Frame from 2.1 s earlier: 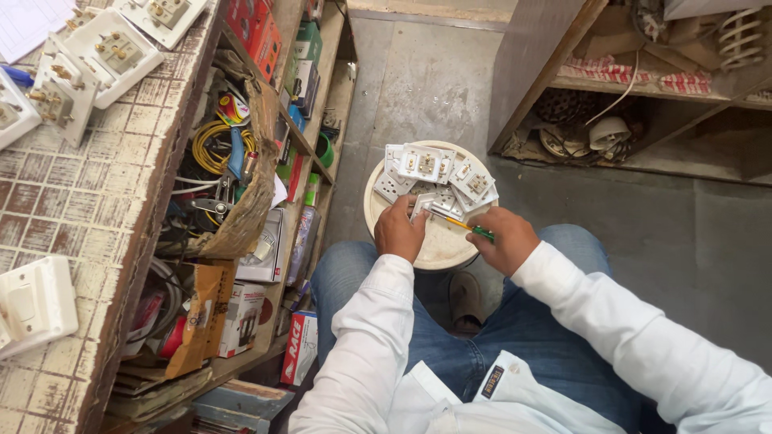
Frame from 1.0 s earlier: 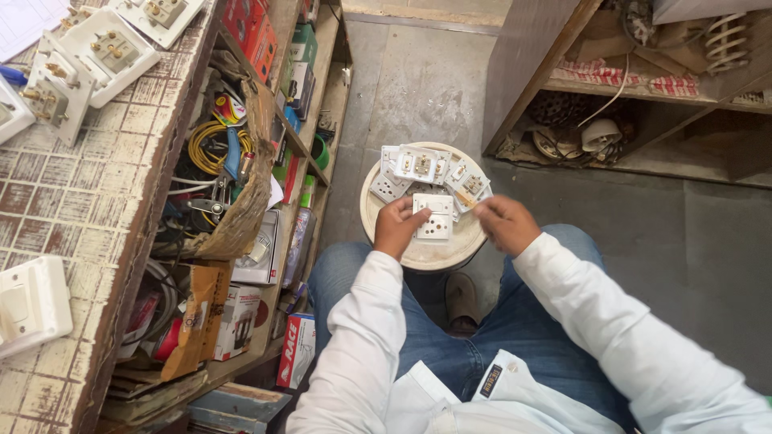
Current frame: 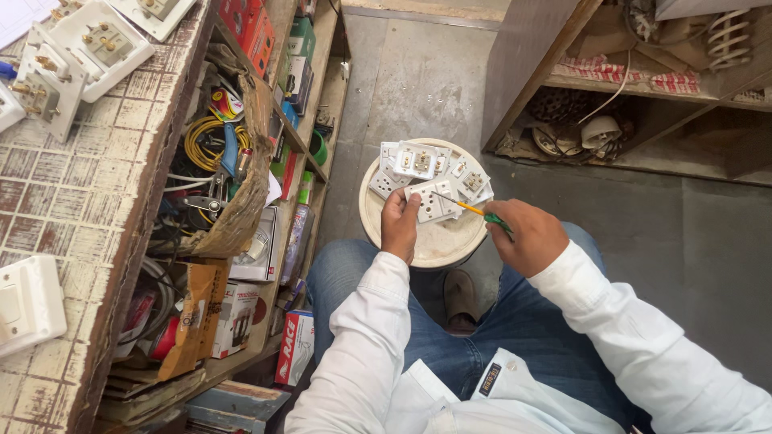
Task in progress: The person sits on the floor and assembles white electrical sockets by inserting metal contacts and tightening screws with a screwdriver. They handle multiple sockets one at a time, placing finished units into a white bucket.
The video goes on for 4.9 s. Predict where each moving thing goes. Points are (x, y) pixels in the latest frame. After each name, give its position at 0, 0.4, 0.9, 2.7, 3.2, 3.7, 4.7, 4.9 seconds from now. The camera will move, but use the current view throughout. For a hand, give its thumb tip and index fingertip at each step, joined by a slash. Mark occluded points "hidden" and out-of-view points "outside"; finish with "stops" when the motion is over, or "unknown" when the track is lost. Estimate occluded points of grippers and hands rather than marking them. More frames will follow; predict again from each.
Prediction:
green and yellow screwdriver: (479, 212) (475, 210) (471, 209) (458, 205) (499, 193) (487, 193) (480, 194) (480, 194)
white switch socket plate: (432, 201) (432, 204) (431, 204) (67, 167) (14, 167) stops
cream switch socket plate: hidden hidden hidden outside outside (15, 333) (442, 211) (443, 214)
left hand: (417, 196)/(420, 189) (422, 197)/(423, 191) (420, 197)/(422, 193) (72, 234)/(78, 218) unknown
right hand: (490, 226)/(488, 208) (487, 225)/(483, 208) (491, 225)/(482, 210) (462, 208)/(456, 212) (498, 191)/(490, 193) (485, 195)/(479, 196) (460, 207)/(470, 205) (460, 208)/(470, 206)

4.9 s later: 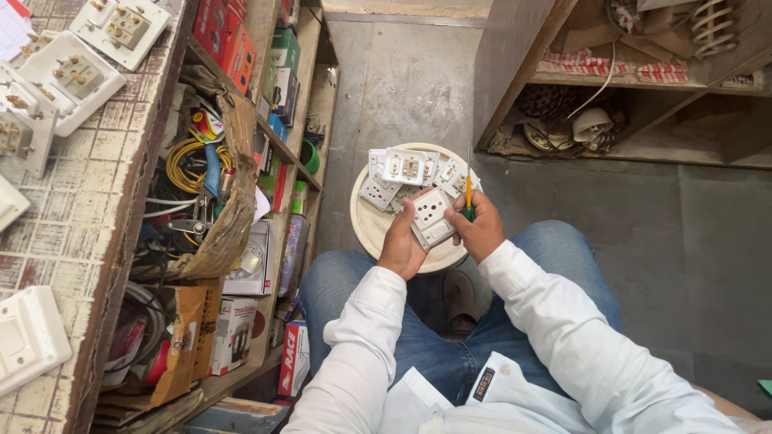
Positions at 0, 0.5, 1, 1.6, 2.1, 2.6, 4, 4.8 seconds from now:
green and yellow screwdriver: (468, 197) (479, 191) (475, 217) (463, 216) (458, 218) (455, 213) (451, 215) (466, 217)
cream switch socket plate: (432, 218) (418, 215) (416, 215) (415, 215) (412, 214) (411, 211) (407, 207) (395, 208)
left hand: (412, 203)/(431, 191) (426, 216)/(422, 194) (424, 216)/(418, 193) (425, 216)/(420, 195) (421, 216)/(414, 195) (422, 216)/(415, 195) (417, 215)/(410, 197) (401, 212)/(391, 185)
right hand: (448, 211)/(458, 209) (477, 206)/(472, 185) (484, 230)/(484, 214) (475, 229)/(478, 220) (465, 231)/(473, 213) (464, 223)/(477, 218) (457, 224)/(473, 223) (474, 221)/(476, 208)

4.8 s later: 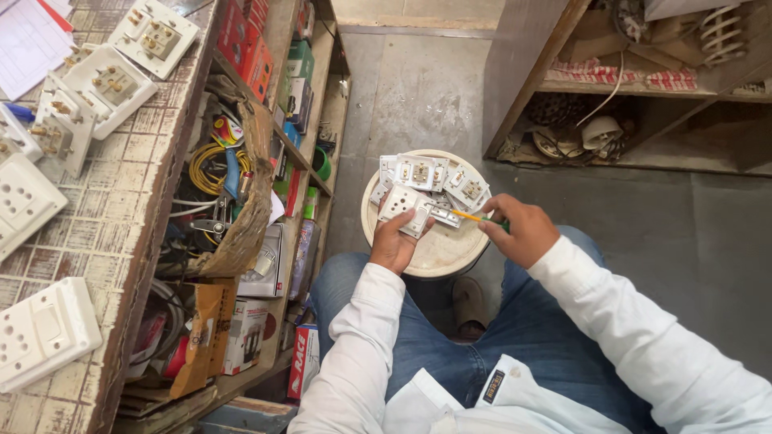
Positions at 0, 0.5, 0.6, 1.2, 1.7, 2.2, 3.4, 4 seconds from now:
left hand: (411, 214)/(401, 188) (428, 221)/(406, 187) (428, 221)/(408, 187) (428, 222)/(409, 190) (428, 222)/(410, 190) (428, 223)/(411, 191) (419, 212)/(411, 198) (420, 213)/(413, 198)
right hand: (483, 223)/(485, 211) (479, 224)/(483, 211) (479, 224)/(482, 210) (475, 227)/(481, 212) (473, 230)/(484, 216) (471, 231)/(483, 227) (471, 227)/(472, 213) (472, 229)/(472, 213)

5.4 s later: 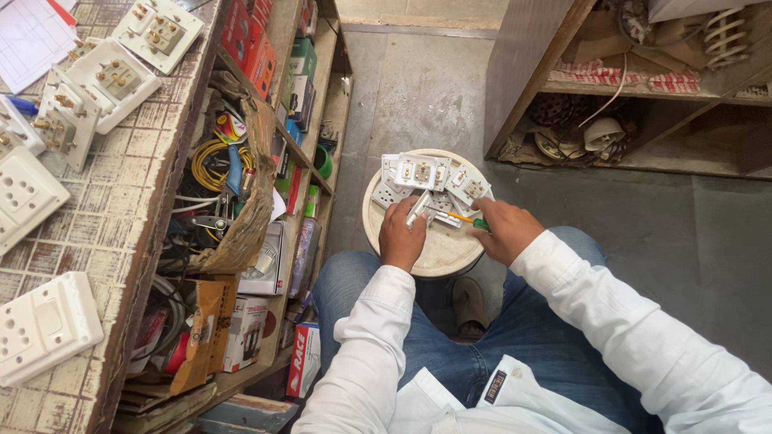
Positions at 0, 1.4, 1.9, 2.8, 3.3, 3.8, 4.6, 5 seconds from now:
green and yellow screwdriver: (466, 219) (467, 218) (468, 216) (468, 223) (478, 199) (474, 211) (468, 215) (464, 215)
cream switch socket plate: (419, 209) (421, 208) (420, 210) (423, 211) (441, 210) (424, 208) stops
right hand: (474, 230)/(478, 212) (473, 227)/(483, 210) (475, 224)/(487, 218) (477, 226)/(478, 232) (464, 214)/(470, 211) (482, 221)/(481, 206) (474, 224)/(483, 214) (473, 223)/(481, 215)

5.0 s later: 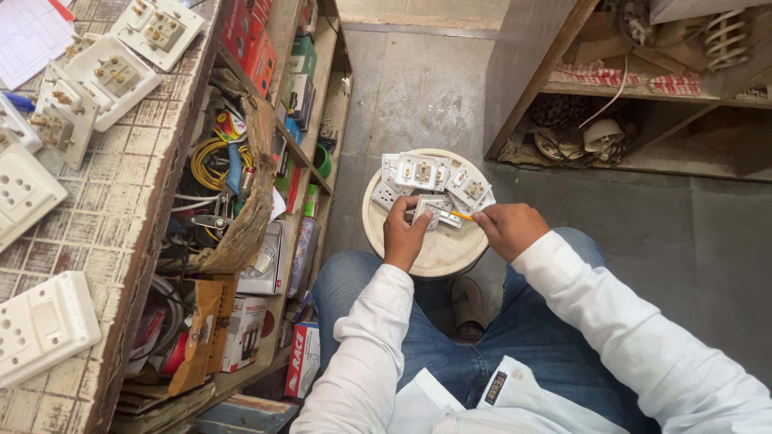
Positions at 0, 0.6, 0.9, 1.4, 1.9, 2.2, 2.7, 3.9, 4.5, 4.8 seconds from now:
green and yellow screwdriver: (464, 216) (465, 214) (470, 217) (465, 219) (471, 221) (468, 226) (478, 206) (474, 214) (464, 213) (462, 216)

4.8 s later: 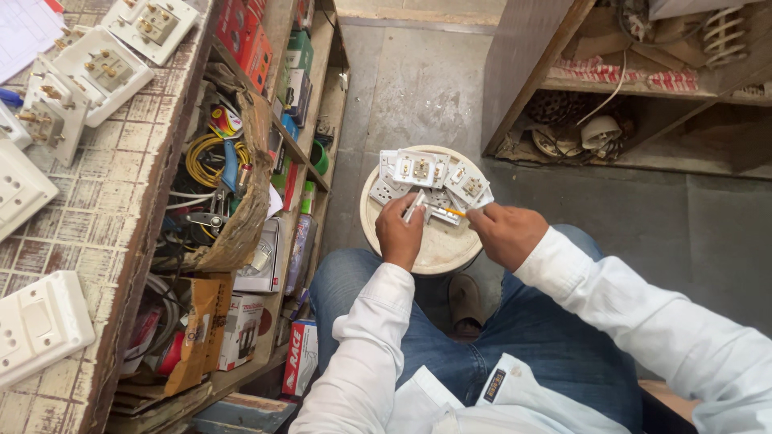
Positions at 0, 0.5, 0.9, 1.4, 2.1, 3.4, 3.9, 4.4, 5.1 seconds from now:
green and yellow screwdriver: (460, 213) (473, 200) (465, 210) (452, 210) (453, 213) (466, 188) (487, 211) (478, 215) (475, 217)
cream switch socket plate: (415, 207) (419, 215) (363, 191) (16, 373) (21, 416) stops
white switch socket box: (41, 324) (41, 324) (41, 324) (41, 324) (41, 324) (437, 220) (423, 215) stops
left hand: (421, 208)/(416, 197) (411, 205)/(406, 196) (330, 215)/(309, 195) outside (93, 320)/outside (439, 223)/(435, 198) (435, 219)/(427, 194) (437, 220)/(431, 201) (438, 222)/(431, 199)
right hand: (477, 229)/(471, 215) (478, 208)/(473, 209) (470, 213)/(468, 212) (459, 220)/(459, 219) (459, 222)/(459, 220) (456, 206)/(462, 197) (496, 221)/(495, 206) (492, 229)/(489, 215) (493, 229)/(486, 218)

